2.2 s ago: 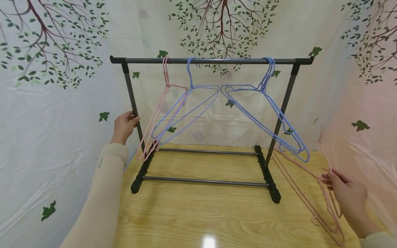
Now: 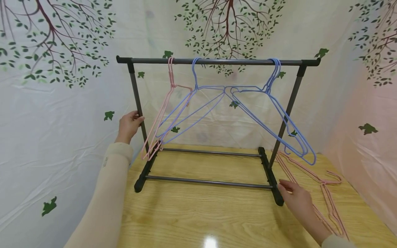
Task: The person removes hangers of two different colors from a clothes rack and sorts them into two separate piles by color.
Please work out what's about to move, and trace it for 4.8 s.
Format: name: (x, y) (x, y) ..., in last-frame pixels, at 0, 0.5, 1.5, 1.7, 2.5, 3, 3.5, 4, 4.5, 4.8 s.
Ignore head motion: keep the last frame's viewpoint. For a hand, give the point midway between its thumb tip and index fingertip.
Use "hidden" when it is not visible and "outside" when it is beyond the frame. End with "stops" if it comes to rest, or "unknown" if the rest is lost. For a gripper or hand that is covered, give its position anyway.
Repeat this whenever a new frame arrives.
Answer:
pink wire hanger: (166, 114) (166, 114) (166, 114) (166, 114) (159, 110) (156, 112) (151, 110) (151, 111) (160, 110) (158, 106)
right hand: (279, 182) (228, 156) (154, 108) (154, 111) (158, 110) (157, 110) (147, 108) (147, 108) (159, 110) (160, 108)

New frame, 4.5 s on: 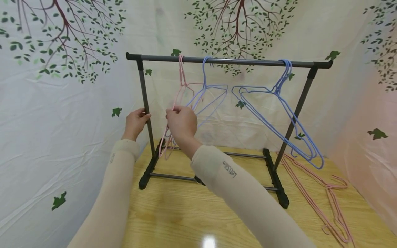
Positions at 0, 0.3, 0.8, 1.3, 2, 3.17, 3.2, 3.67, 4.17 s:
pink wire hanger: (177, 110) (175, 107) (168, 107) (171, 121) (196, 121) (315, 68) (317, 68) (364, 81) (386, 113)
right hand: (168, 109) (170, 107) (166, 110) (172, 124) (209, 137) (329, 94) (333, 94) (377, 99) (393, 134)

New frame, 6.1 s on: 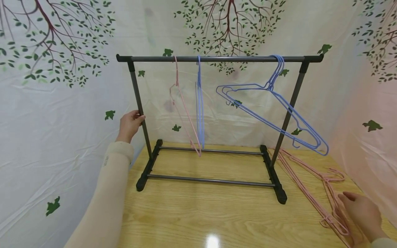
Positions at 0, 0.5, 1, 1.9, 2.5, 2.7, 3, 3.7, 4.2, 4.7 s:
pink wire hanger: (185, 114) (185, 114) (185, 114) (185, 114) (185, 114) (185, 114) (185, 114) (179, 113) (190, 131) (204, 147)
right hand: (342, 195) (359, 174) (382, 123) (228, 104) (183, 106) (185, 109) (187, 115) (188, 119) (204, 139) (229, 161)

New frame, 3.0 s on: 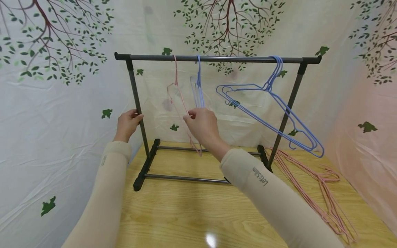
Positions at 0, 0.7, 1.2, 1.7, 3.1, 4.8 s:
pink wire hanger: (184, 114) (178, 112) (189, 131) (202, 146) (287, 165) (378, 150)
right hand: (186, 114) (187, 118) (203, 139) (228, 161) (311, 190) (395, 171)

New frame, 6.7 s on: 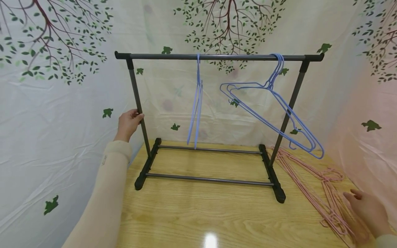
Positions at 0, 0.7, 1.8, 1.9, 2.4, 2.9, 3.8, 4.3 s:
left hand: (143, 112) (144, 112) (143, 112) (143, 113) (146, 113) (177, 102) (201, 100) (191, 102)

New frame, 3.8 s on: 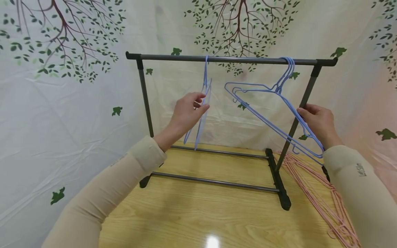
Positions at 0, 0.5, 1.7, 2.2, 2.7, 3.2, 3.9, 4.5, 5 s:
blue wire hanger: (203, 112) (199, 106) (203, 103) (205, 101) (203, 97) (209, 112) (216, 147) (220, 174) (218, 195)
left hand: (208, 101) (198, 104) (191, 101) (186, 99) (186, 99) (188, 111) (195, 142) (199, 165) (199, 182)

